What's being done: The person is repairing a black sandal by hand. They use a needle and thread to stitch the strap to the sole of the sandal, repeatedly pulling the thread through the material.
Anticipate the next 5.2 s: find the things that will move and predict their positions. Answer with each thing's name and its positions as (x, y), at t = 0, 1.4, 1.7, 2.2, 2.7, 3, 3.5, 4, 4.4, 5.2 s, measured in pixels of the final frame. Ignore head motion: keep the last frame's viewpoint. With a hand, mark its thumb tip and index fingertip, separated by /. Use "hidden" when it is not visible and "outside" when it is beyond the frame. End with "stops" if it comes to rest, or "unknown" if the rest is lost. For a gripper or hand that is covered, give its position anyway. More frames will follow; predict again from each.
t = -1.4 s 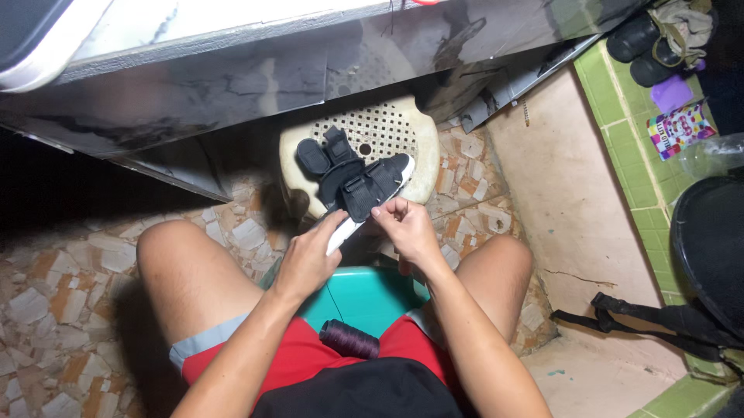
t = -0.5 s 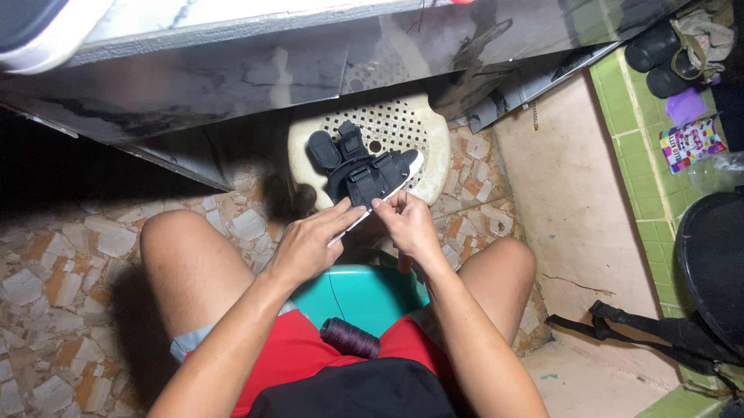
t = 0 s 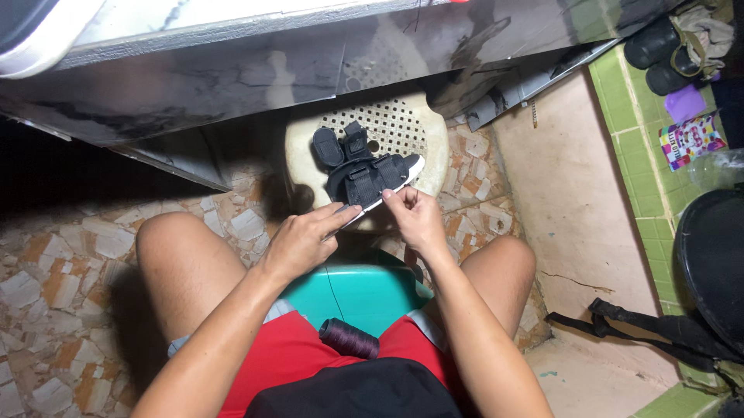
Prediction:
wooden-handled stitching awl: (409, 254) (404, 244) (403, 253) (404, 274) (414, 247) (401, 235) (385, 225) (381, 223) stops
left hand: (331, 238)/(359, 206) (330, 241)/(362, 202) (335, 241)/(364, 208) (333, 241)/(358, 209) (336, 240)/(362, 213) (338, 237)/(368, 214) (344, 240)/(371, 216) (341, 238)/(372, 217) (344, 240)/(371, 216) (345, 238)/(353, 206)
right hand: (387, 193)/(391, 211) (393, 183)/(394, 199) (400, 186)/(401, 199) (401, 235)/(397, 231) (412, 254)/(406, 219) (407, 257)/(394, 210) (400, 255)/(386, 219) (398, 256)/(385, 223) (398, 260)/(384, 220) (386, 252)/(383, 221)

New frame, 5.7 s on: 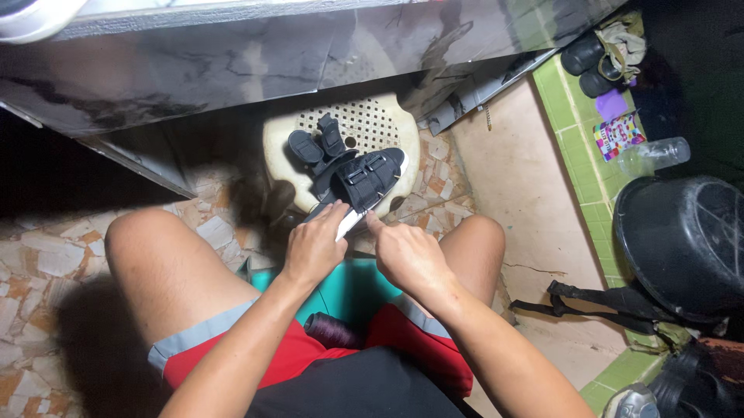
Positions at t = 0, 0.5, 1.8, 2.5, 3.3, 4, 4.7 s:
black sandal with white sole: (359, 188) (361, 189) (364, 191) (361, 209) (366, 212) (376, 237) (370, 219)
wooden-handled stitching awl: (369, 215) (367, 215) (378, 218) (382, 228) (389, 238) (391, 246) (387, 244)
left hand: (339, 237)/(345, 205) (340, 235)/(348, 205) (340, 247)/(358, 197) (347, 276)/(351, 214) (370, 291)/(365, 216) (405, 288)/(374, 246) (374, 259)/(386, 222)
right hand: (392, 244)/(373, 212) (390, 244)/(373, 209) (391, 235)/(378, 215) (397, 247)/(381, 225) (405, 259)/(385, 243) stops

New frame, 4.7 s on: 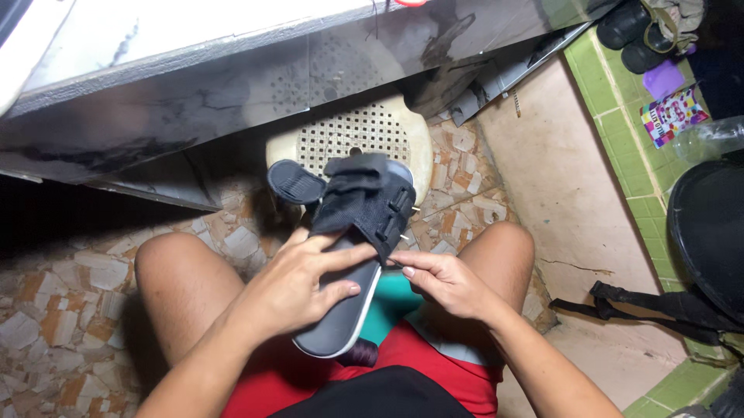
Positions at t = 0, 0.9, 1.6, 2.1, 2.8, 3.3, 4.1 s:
black sandal with white sole: (355, 246) (353, 263) (354, 283) (354, 287) (355, 294) stops
wooden-handled stitching awl: (391, 261) (392, 265) (393, 276) (396, 278) (398, 282) stops
left hand: (358, 290)/(373, 248) (369, 295)/(358, 239) (382, 302)/(360, 256) (384, 303)/(360, 256) (386, 311)/(360, 267) (386, 312)/(360, 262) (389, 314)/(366, 260)
right hand: (407, 274)/(389, 264) (406, 278)/(390, 265) (401, 286)/(386, 280) (403, 286)/(392, 277) (405, 288)/(395, 278) (401, 287)/(391, 286) (404, 286)/(397, 291)

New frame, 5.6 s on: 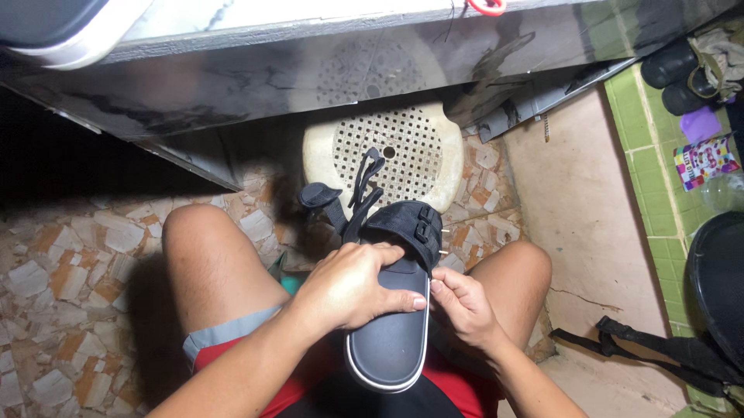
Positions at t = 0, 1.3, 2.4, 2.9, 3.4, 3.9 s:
black sandal with white sole: (392, 284) (386, 267) (378, 262) (377, 271) (370, 273) (367, 275)
wooden-handled stitching awl: (432, 280) (419, 270) (409, 259) (404, 269) (400, 272) (397, 273)
left hand: (423, 308)/(397, 253) (414, 295)/(392, 247) (371, 270)/(363, 255) (373, 245)/(372, 258) (372, 251)/(367, 263) (363, 250)/(362, 258)
right hand: (435, 285)/(420, 287) (420, 274)/(423, 286) (413, 260)/(416, 272) (408, 267)/(416, 284) (402, 269)/(412, 287) (399, 273)/(409, 290)

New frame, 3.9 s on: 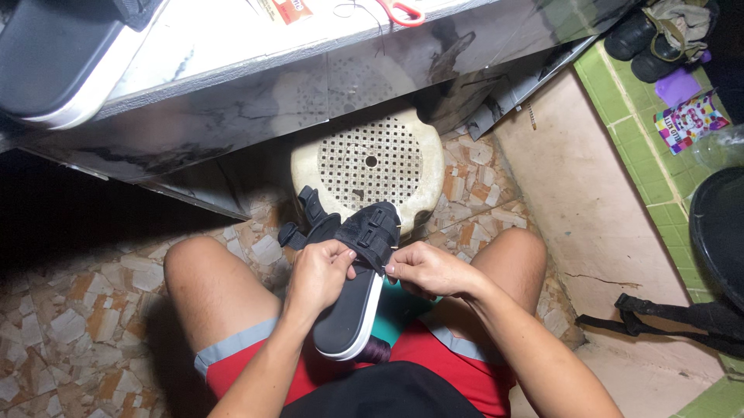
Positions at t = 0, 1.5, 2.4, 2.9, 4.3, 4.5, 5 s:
black sandal with white sole: (357, 274) (360, 266) (360, 234) (358, 211) (359, 203) stops
left hand: (350, 251)/(352, 259) (353, 263)/(357, 259) (357, 238)/(359, 235) (354, 226)/(355, 222) (364, 247)/(366, 248) stops
right hand: (386, 269)/(398, 284) (388, 264)/(395, 281) (378, 238)/(391, 252) (372, 221)/(381, 230) (377, 214)/(385, 221) (378, 217)/(386, 222) (380, 216)/(383, 231)

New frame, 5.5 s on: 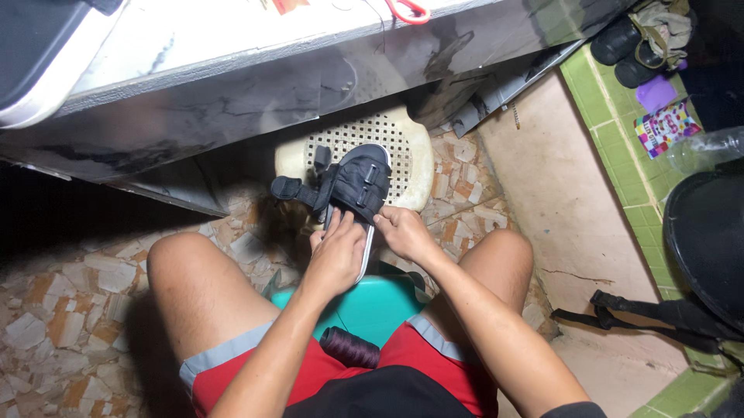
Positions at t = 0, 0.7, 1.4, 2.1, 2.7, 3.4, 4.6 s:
black sandal with white sole: (355, 206) (338, 195) stops
left hand: (363, 244)/(363, 240) (355, 237)/(361, 191) (359, 225)/(356, 192) (358, 221)/(359, 204) (358, 219)/(356, 192) stops
right hand: (376, 217)/(381, 225) (363, 217)/(368, 223) (369, 218)/(371, 222) (389, 195)/(386, 194) (367, 219)/(365, 214) (369, 220)/(373, 226) (370, 211)/(374, 222)

